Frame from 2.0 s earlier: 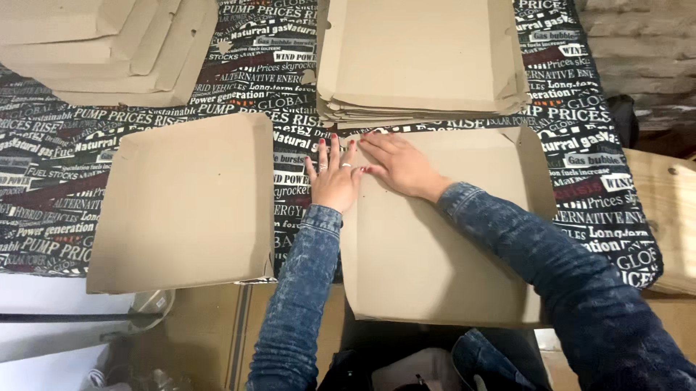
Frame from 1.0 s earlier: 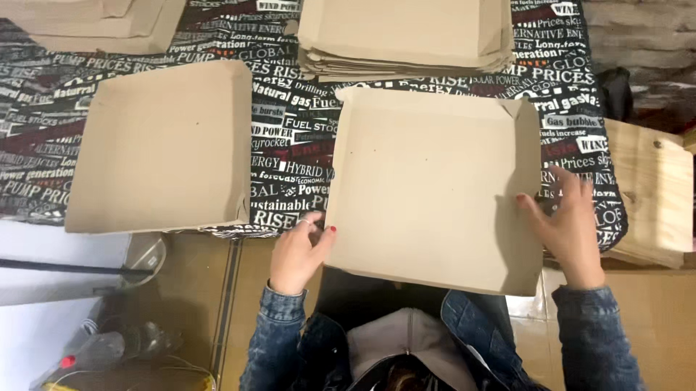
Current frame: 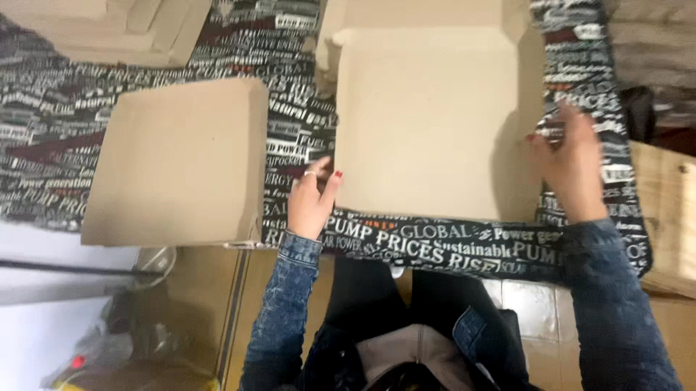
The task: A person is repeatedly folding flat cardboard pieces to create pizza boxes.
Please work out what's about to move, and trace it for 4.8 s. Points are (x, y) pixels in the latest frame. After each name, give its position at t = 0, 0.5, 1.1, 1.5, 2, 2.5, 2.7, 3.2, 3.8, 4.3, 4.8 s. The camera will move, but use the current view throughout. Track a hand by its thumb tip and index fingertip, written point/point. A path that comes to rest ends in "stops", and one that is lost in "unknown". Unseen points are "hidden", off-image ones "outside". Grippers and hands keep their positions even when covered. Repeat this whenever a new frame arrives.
cardboard pizza box tray: (437, 125) (436, 118) (430, 121) (426, 124) (431, 123) (427, 118) (427, 118) (422, 114) (429, 123) (433, 111) (453, 25)
left hand: (338, 174)/(328, 160) (333, 210)/(340, 204) (328, 208)/(330, 206) (335, 209)/(318, 206) (500, 240)/(502, 216) (522, 220)/(528, 216) (520, 217)/(524, 214) (523, 219)/(520, 216) (505, 275)/(518, 232) (452, 241)/(465, 205) (377, 143)/(413, 117)
right hand: (536, 137)/(556, 105) (352, 207)/(355, 206) (357, 199)/(357, 196) (362, 230)/(352, 223) (562, 200)/(545, 185) (529, 189)/(526, 187) (527, 192)/(530, 189) (512, 190)/(527, 187) (540, 193)/(552, 179) (536, 186)/(542, 166) (555, 90)/(560, 76)

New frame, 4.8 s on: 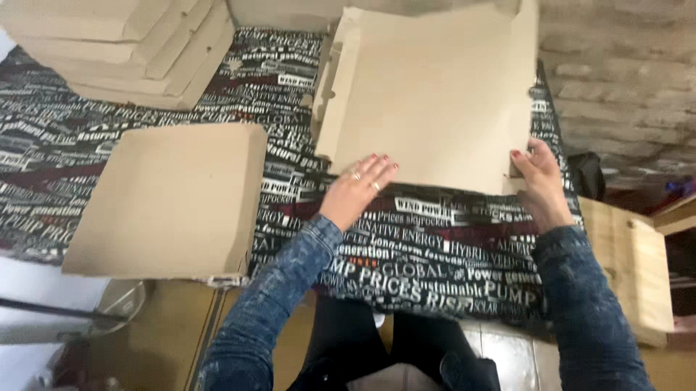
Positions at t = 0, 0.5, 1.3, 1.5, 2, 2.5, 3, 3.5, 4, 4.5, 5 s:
cardboard pizza box tray: (430, 98) (407, 81) (402, 74) (406, 82) stops
cardboard pizza box tray: (172, 201) (172, 201) (172, 201) (172, 201) (249, 210) (370, 239) (369, 251) (371, 250) (373, 251) (376, 246) (422, 268)
left hand: (364, 189)/(397, 168) (369, 142)/(385, 120) (364, 173)/(360, 145) (281, 220)/(265, 198) (330, 276)/(323, 281) (411, 203)/(409, 190) (431, 178)/(438, 175) (435, 181)/(431, 179) (431, 179)/(431, 178) (426, 180)/(433, 156) (344, 191)/(343, 179)
right hand: (513, 153)/(517, 142) (493, 109)/(502, 100) (429, 128)/(441, 113) (407, 168)/(413, 143) (359, 186)/(372, 162) (445, 186)/(442, 165) (458, 176)/(454, 171) (452, 175)/(450, 173) (457, 175)/(456, 171) (454, 187)/(464, 164) (487, 194)/(497, 169)

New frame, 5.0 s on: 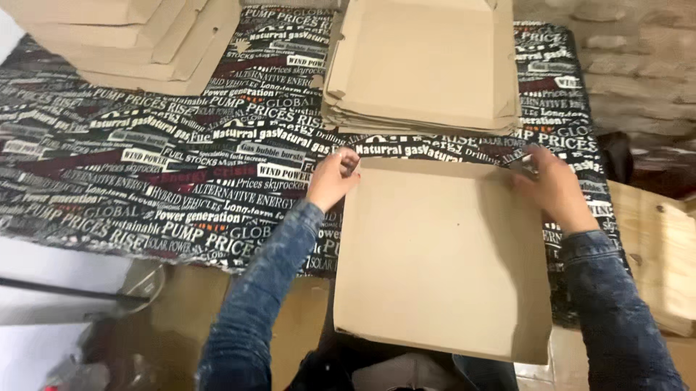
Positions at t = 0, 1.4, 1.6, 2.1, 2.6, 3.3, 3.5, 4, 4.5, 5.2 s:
cardboard pizza box tray: (440, 255) (438, 258) (437, 258) (431, 258) (432, 263) (433, 249) stops
left hand: (359, 176)/(358, 164) (359, 179)/(352, 178) (352, 179)/(341, 163) (338, 172)/(346, 165) (346, 304)/(323, 266) (344, 164)/(333, 152) (344, 179)/(334, 166) (346, 180)/(337, 177) (332, 175)/(335, 160) (345, 168)/(320, 135)
right hand: (512, 179)/(524, 151) (362, 154)/(358, 152) (371, 152)/(370, 143) (372, 152)/(373, 145) (384, 168)/(386, 149) (501, 176)/(522, 147) (453, 153)/(457, 131) (341, 164)/(335, 161) (352, 158)/(350, 153) (367, 163)/(365, 151)

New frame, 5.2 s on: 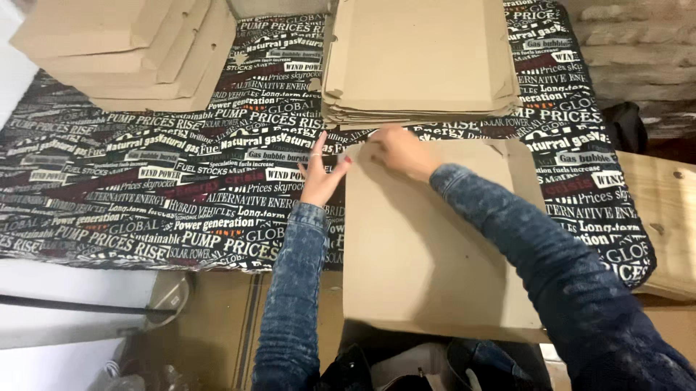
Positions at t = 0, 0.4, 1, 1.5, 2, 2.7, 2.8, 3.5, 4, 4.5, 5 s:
cardboard pizza box tray: (444, 234) (467, 223) (471, 234) (470, 230) (471, 228) (471, 229) (471, 230) (462, 232) (475, 237) (471, 239) (478, 243)
left hand: (352, 160)/(324, 132) (334, 149)/(339, 140) (363, 180)/(358, 171) (361, 179)/(361, 174) (363, 179)/(360, 174) (359, 183)/(355, 181) (359, 183)/(355, 181) (371, 181)/(360, 153) (372, 182)/(360, 154) (347, 233)/(349, 231) (385, 331)/(385, 310)
right hand: (373, 154)/(369, 143) (498, 112)/(503, 113) (467, 135)/(463, 108) (357, 167)/(354, 167) (357, 163)/(352, 164) (355, 169)/(352, 166) (354, 166)/(352, 163) (379, 179)/(369, 155) (507, 195)/(503, 162) (575, 237)/(586, 225) (597, 302)/(584, 304)

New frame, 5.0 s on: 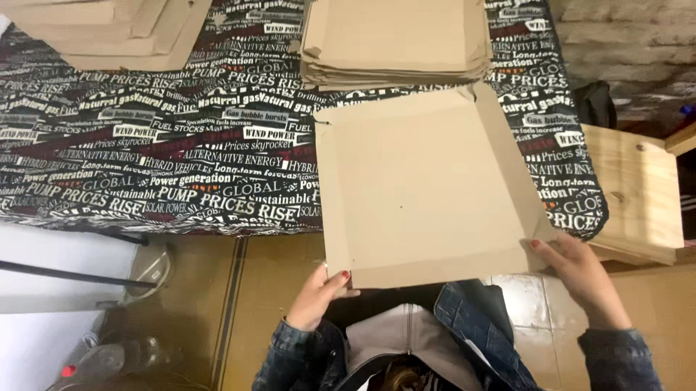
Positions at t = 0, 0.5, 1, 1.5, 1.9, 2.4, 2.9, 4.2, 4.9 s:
cardboard pizza box tray: (430, 187) (409, 174) (401, 2) (398, 7) stops
cardboard pizza box lid: outside outside outside outside outside outside outside (202, 12) (423, 174)
left hand: (346, 273)/(349, 258) (325, 278)/(325, 266) (307, 91)/(278, 65) (317, 49)/(317, 45) (347, 75)/(339, 54) (332, 75)/(320, 43) (125, 26)/outside (208, 162)/(187, 130) (354, 266)/(354, 244)
right hand: (534, 241)/(525, 246) (519, 244)/(510, 224) (506, 72)/(536, 41) (485, 49)/(490, 38) (444, 67)/(458, 44) (415, 74)/(425, 41) (320, 174)/(308, 148) (403, 93)/(370, 93) (511, 230)/(518, 217)

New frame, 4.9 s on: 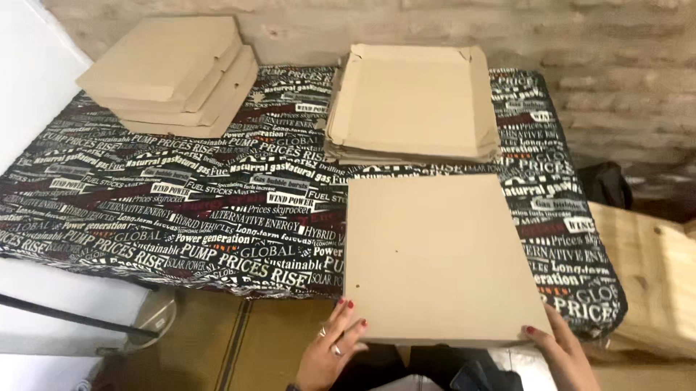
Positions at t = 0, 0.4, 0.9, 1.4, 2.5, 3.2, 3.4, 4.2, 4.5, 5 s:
cardboard pizza box lid: (437, 256) (438, 258) (437, 257) (441, 254) (444, 245) (430, 258) (430, 251) (510, 198) (521, 201) (495, 222)
cardboard pizza box base: hidden hidden hidden hidden hidden hidden hidden (365, 262) (314, 243) (216, 216)
left hand: (364, 343)/(365, 320) (355, 316)/(347, 283) (358, 317)/(342, 285) (370, 321)/(350, 282) (343, 308)/(343, 272) (342, 294)/(331, 271) (336, 289)/(330, 268) (339, 307)/(328, 263) (230, 292)/(225, 253) (125, 235)/(143, 209)
right hand: (529, 320)/(535, 305) (540, 317)/(537, 301) (549, 314)/(544, 291) (536, 314)/(537, 284) (534, 319)/(548, 271) (540, 317)/(526, 286) (545, 320)/(536, 284) (603, 323)/(593, 287) (615, 322)/(610, 292) (595, 323)/(584, 288)

